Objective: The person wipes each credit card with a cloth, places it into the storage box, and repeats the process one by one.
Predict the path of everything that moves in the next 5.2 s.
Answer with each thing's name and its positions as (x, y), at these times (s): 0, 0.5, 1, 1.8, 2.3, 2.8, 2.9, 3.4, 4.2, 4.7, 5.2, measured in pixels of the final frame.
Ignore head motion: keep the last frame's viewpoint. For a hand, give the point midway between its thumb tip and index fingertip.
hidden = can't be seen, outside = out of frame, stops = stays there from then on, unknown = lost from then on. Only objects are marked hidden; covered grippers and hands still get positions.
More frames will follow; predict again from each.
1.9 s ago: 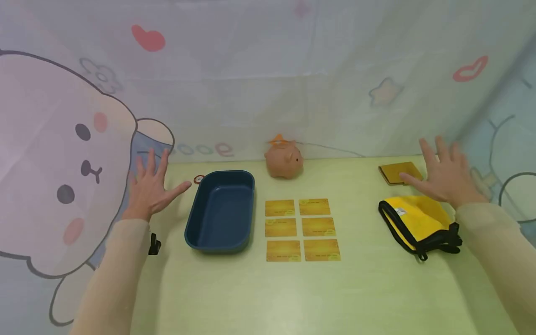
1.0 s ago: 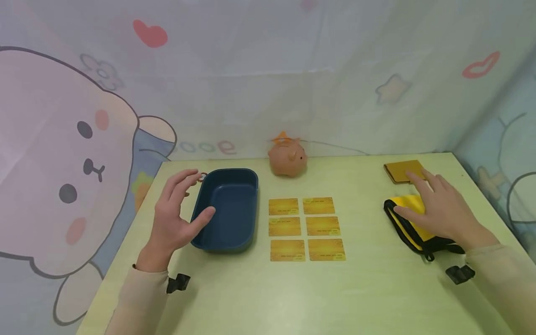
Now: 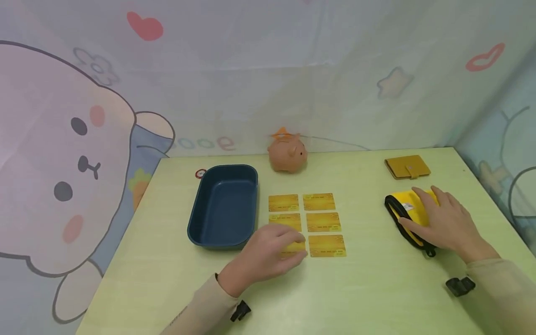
left hand: (301, 244) (314, 250) (317, 246) (322, 243) (322, 242) (322, 242) (322, 242) (321, 241) (322, 242) (323, 242) (324, 234)

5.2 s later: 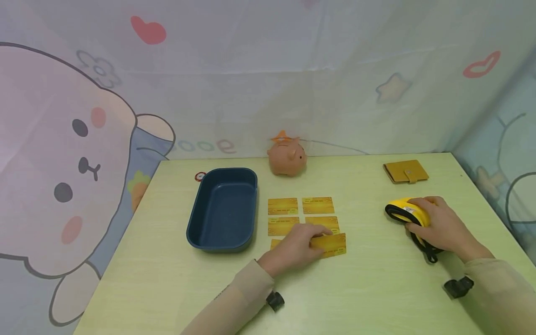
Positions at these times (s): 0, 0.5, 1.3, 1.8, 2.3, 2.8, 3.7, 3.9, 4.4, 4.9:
yellow cloth with black trim: (413, 221) (406, 221) (392, 225) (384, 226) (372, 228) (346, 227) stops
gold credit card: (328, 245) (333, 245) (329, 241) (330, 234) (332, 232) hidden hidden hidden hidden (321, 222)
left hand: (322, 238) (323, 236) (320, 230) (321, 226) (321, 226) (321, 222) (318, 218) stops
right hand: (396, 210) (384, 205) (369, 207) (362, 210) (351, 213) (334, 228) stops

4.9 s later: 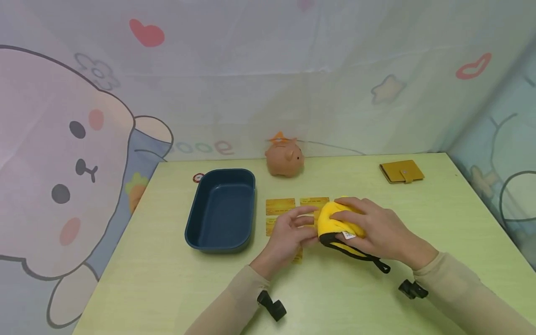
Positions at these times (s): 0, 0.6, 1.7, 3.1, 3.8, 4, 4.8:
yellow cloth with black trim: (343, 229) (344, 228) (362, 225) (372, 221) (364, 221) (362, 221) (345, 218)
left hand: (314, 217) (311, 217) (302, 214) (305, 219) (304, 213) (304, 212) (298, 208)
right hand: (329, 225) (333, 223) (349, 215) (353, 204) (346, 204) (344, 204) (329, 207)

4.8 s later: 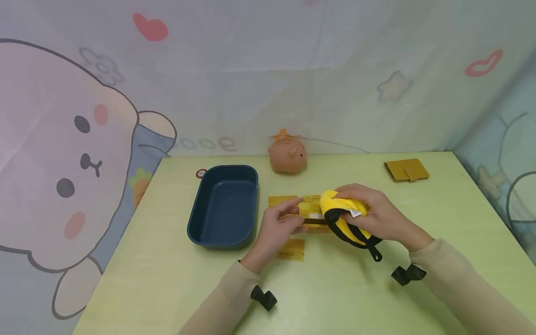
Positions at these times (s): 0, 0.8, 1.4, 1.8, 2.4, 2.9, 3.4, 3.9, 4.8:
yellow cloth with black trim: (348, 217) (339, 213) (327, 213) (329, 214) (340, 216) (344, 215) (356, 215) (363, 216) (373, 218)
gold credit card: (316, 214) (310, 214) (308, 212) (306, 211) (313, 215) (311, 212) (298, 203) (263, 190) (238, 187)
left hand: (300, 206) (301, 205) (304, 205) (303, 208) (300, 207) (292, 205) (278, 198) (246, 182) (226, 179)
right hand: (331, 206) (326, 207) (318, 212) (320, 213) (329, 213) (335, 212) (343, 209) (349, 210) (359, 210)

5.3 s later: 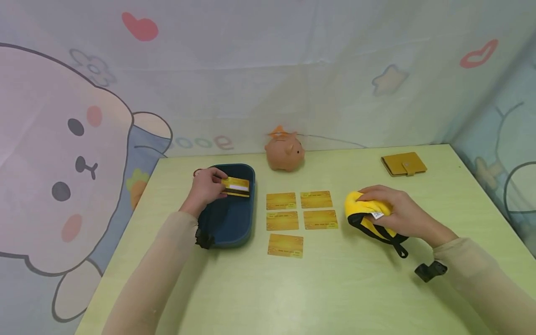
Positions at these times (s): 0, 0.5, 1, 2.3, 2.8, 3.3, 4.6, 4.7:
left hand: (227, 181) (231, 186) (231, 188) (231, 179) (249, 175) (279, 200) (305, 226) (305, 226)

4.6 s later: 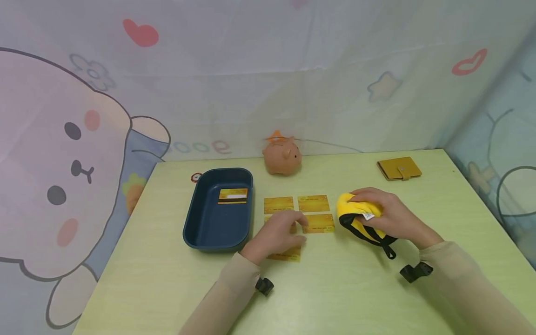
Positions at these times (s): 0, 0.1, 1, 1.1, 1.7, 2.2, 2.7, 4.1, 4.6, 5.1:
left hand: (302, 229) (302, 229) (288, 244) (287, 244) (299, 230) (307, 221) (308, 221) (308, 220) (306, 215) (308, 211)

